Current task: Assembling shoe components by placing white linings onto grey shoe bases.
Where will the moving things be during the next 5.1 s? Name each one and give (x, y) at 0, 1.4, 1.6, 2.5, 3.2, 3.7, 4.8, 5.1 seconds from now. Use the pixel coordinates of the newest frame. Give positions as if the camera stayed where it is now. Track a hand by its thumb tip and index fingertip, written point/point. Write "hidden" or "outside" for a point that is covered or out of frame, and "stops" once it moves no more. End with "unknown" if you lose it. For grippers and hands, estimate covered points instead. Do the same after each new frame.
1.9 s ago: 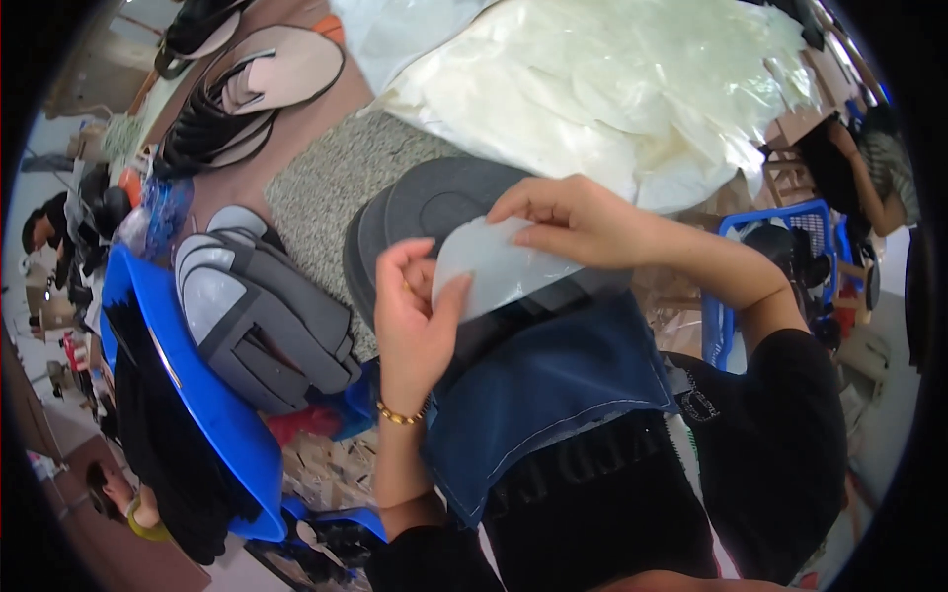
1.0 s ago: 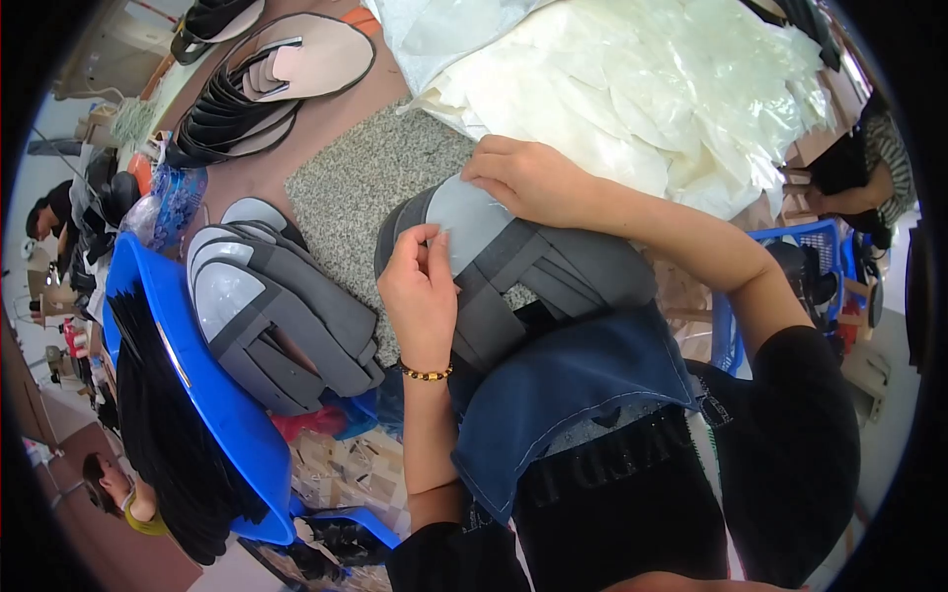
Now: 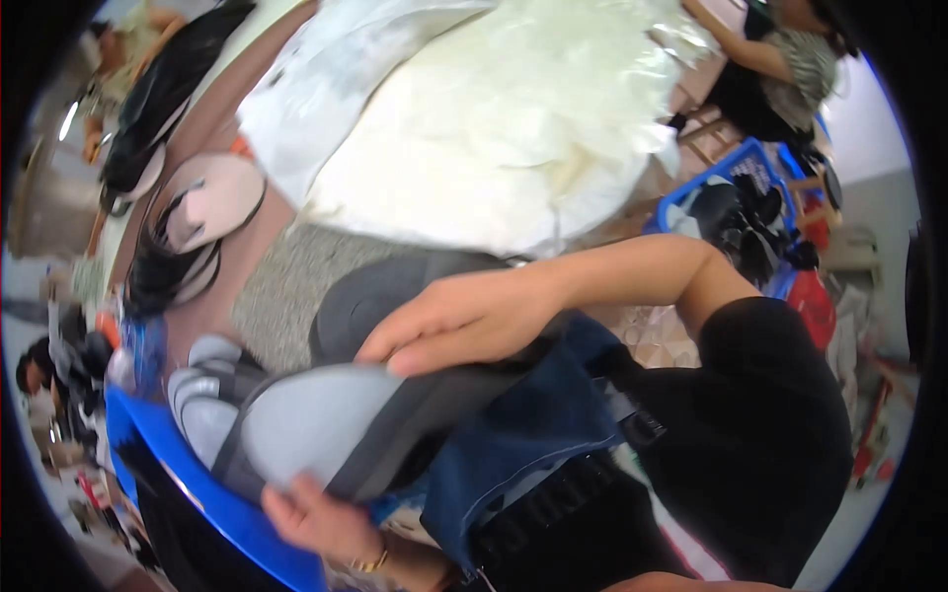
white toe lining: (311, 422) (197, 418) stops
grey shoe base: (407, 422) (254, 425) stops
right hand: (404, 379)/(371, 372) (572, 54)/(576, 58) (574, 46)/(578, 51) (573, 7)/(581, 3) (579, 35)/(573, 25) (577, 41)/(576, 35) (589, 48)/(581, 42) (593, 23)/(585, 23)

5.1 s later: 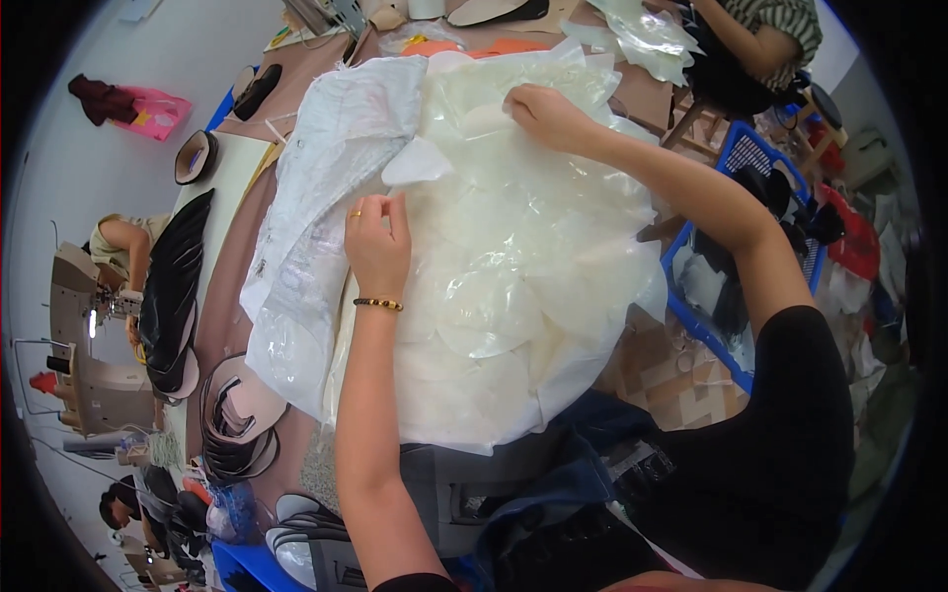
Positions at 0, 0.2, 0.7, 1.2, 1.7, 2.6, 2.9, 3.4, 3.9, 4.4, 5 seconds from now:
white toe lining: hidden (480, 133) (493, 153) (502, 137) (477, 134) (427, 132) (464, 133) (466, 145) (442, 363) (416, 503) (399, 484)
left hand: (404, 208)/(396, 203) (469, 208)/(462, 195) (474, 177)/(456, 132) (489, 161)/(472, 133) (520, 184)/(487, 158) (486, 162)/(447, 146) (443, 143)/(463, 152) (475, 164)/(471, 176) (426, 395)/(421, 385) (418, 531)/(402, 535) (400, 507)/(393, 503)
right hand: (514, 108)/(508, 108) (504, 100)/(503, 105) (525, 145)/(517, 145) (532, 128)/(525, 130) (488, 98)/(473, 84) (436, 79)/(425, 70) (505, 112)/(489, 101) (441, 111)/(448, 93) (426, 150)/(430, 143) (408, 474)/(401, 470) (388, 463)/(381, 460)

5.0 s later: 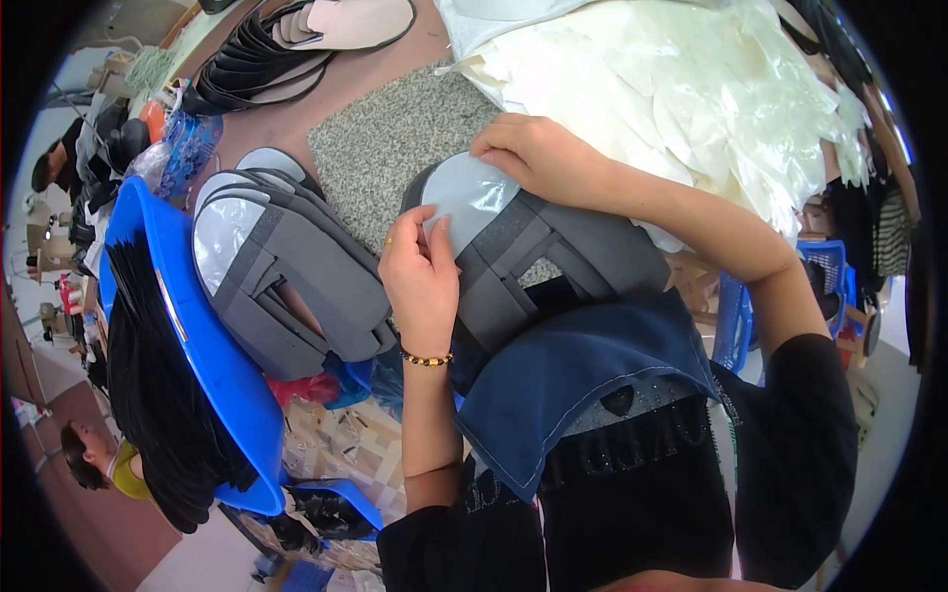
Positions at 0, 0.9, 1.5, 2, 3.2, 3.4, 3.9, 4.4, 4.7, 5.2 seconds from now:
white toe lining: (467, 195) (487, 254) (221, 228) stops
grey shoe base: (518, 240) (546, 294) (280, 286) (293, 280) stops
white toe lining: hidden hidden hidden hidden hidden (729, 49) (729, 47) (727, 40) (778, 36) outside
left hand: (442, 224)/(433, 216) (433, 304)/(395, 275) (182, 235)/(163, 226) (635, 117)/(645, 94) (712, 13)/(717, 14) (717, 19)/(719, 21) (711, 16)/(715, 19) (709, 16)/(712, 17) (723, 30)/(725, 29) (710, 38)/(710, 21)
right hand: (491, 159)/(479, 152) (549, 234)/(510, 188) (679, 119)/(668, 104) (769, 56)/(763, 54) (802, 81)/(793, 73) (793, 66)/(785, 64) (760, 54)/(746, 53) (744, 43)/(749, 62) (796, 64)/(791, 71) (583, 29)/(565, 21)

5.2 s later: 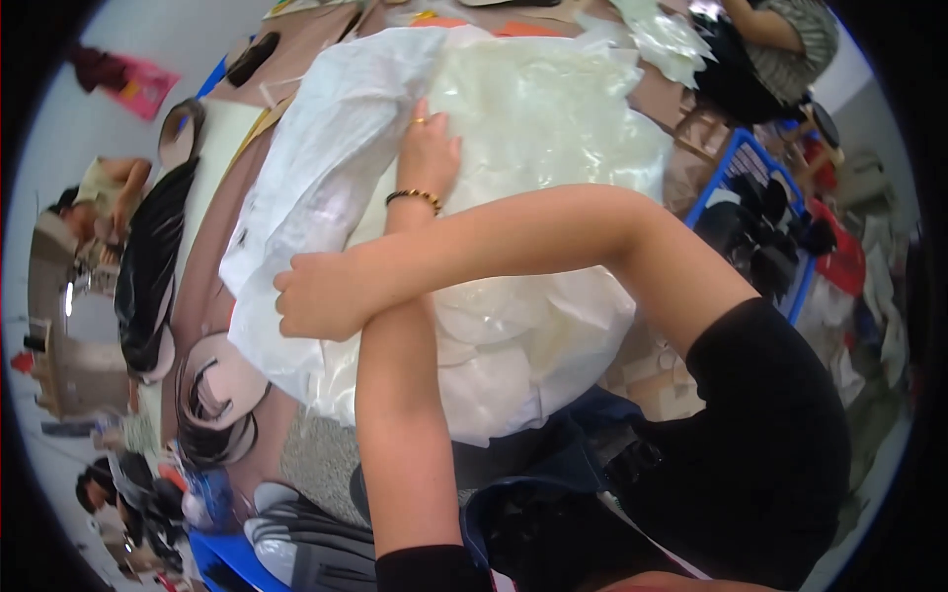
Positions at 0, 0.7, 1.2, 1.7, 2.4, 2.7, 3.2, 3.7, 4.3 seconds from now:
white toe lining: hidden hidden hidden hidden (546, 144) (577, 157) (694, 222) (529, 360) (394, 484)
left hand: (468, 138)/(455, 118) (555, 215)/(533, 177) (564, 211)/(526, 170) unknown
right hand: (355, 295)/(342, 295) (559, 130)/(549, 125) (543, 128)/(540, 124) (545, 126)/(544, 118) (560, 134)/(557, 128) (597, 141)/(591, 134) (735, 205)/(730, 194) (594, 310)/(583, 298) (399, 452)/(388, 441)

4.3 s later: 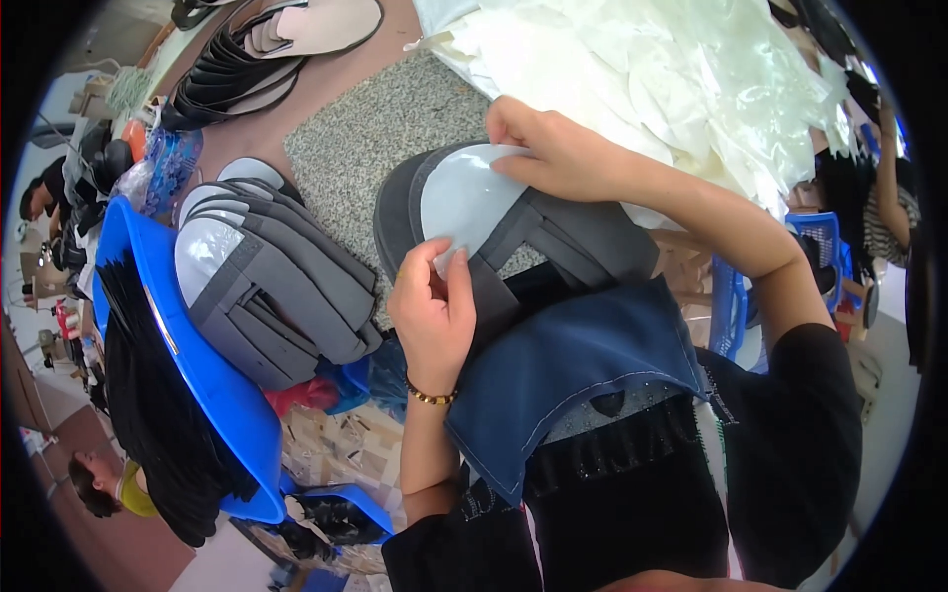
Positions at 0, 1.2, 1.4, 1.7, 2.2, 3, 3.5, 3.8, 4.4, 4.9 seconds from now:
white toe lining: (468, 195) (464, 193) (435, 238) (319, 316) (223, 236) stops
grey shoe base: (521, 237) (516, 238) (504, 270) (422, 345) (285, 296) (275, 288) stops
left hand: (458, 257)/(445, 247) (444, 252)/(403, 231) (412, 316)/(384, 292) (253, 378)/(246, 340) (222, 217)/(193, 198) (735, 133)/(732, 88) (733, 135)/(729, 88) unknown
right hand: (504, 160)/(495, 142) (520, 168)/(497, 127) (548, 193)/(513, 148) (574, 276)/(510, 258) (751, 99)/(747, 86) (762, 96)/(763, 91) (762, 96)/(764, 93) (761, 97)/(765, 94) (769, 106)/(769, 102) (795, 173)/(799, 170)

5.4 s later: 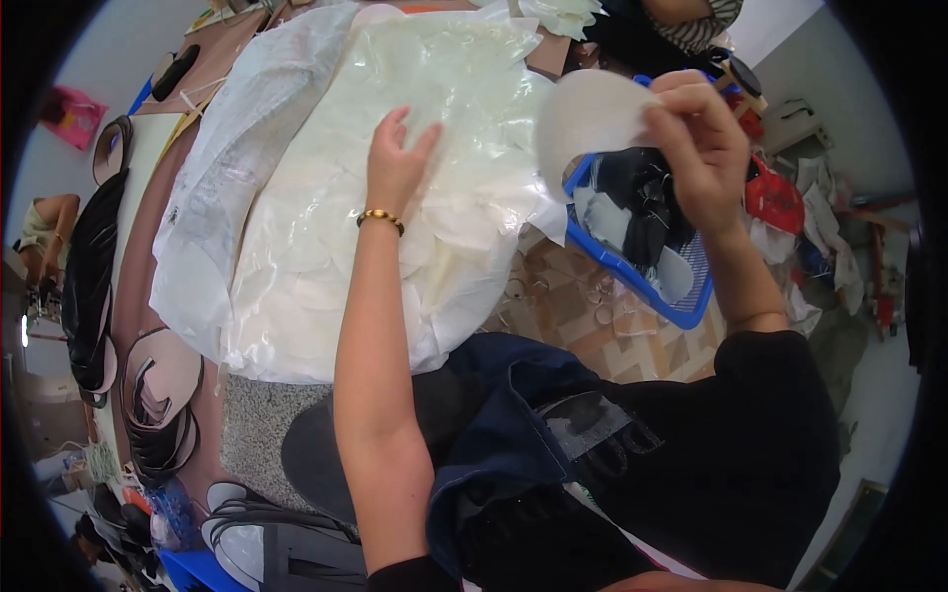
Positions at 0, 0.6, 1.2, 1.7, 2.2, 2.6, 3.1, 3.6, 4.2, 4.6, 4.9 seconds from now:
white toe lining: (595, 118) (335, 441) (297, 470) (305, 462) (298, 479) (302, 524) (218, 550) (217, 532) hidden hidden hidden
grey shoe base: (318, 451) (318, 451) (318, 451) (318, 451) (359, 461) (361, 516) (285, 557) (270, 493) stops
white toe lining: hidden hidden hidden hidden hidden hidden hidden (517, 81) (514, 69) (512, 77) (538, 101)
left hand: (445, 140)/(418, 121) (359, 455)/(326, 460) (329, 482)/(326, 478) (350, 496)/(334, 486) (327, 482)/(296, 486) (319, 544)/(309, 537) (218, 579)/(206, 583) (234, 394)/(211, 376) (497, 130)/(489, 93) (488, 113)/(484, 83) (485, 109)/(488, 90)
right hand: (653, 116)/(652, 114) (363, 404)/(345, 404) (303, 419)/(284, 422) (324, 401)/(308, 401) (304, 422)/(299, 403) (320, 506)/(305, 488) (382, 346)/(366, 338) (539, 76)/(538, 66) (535, 71)/(536, 66) (541, 94)/(536, 84) (569, 140)/(567, 131)

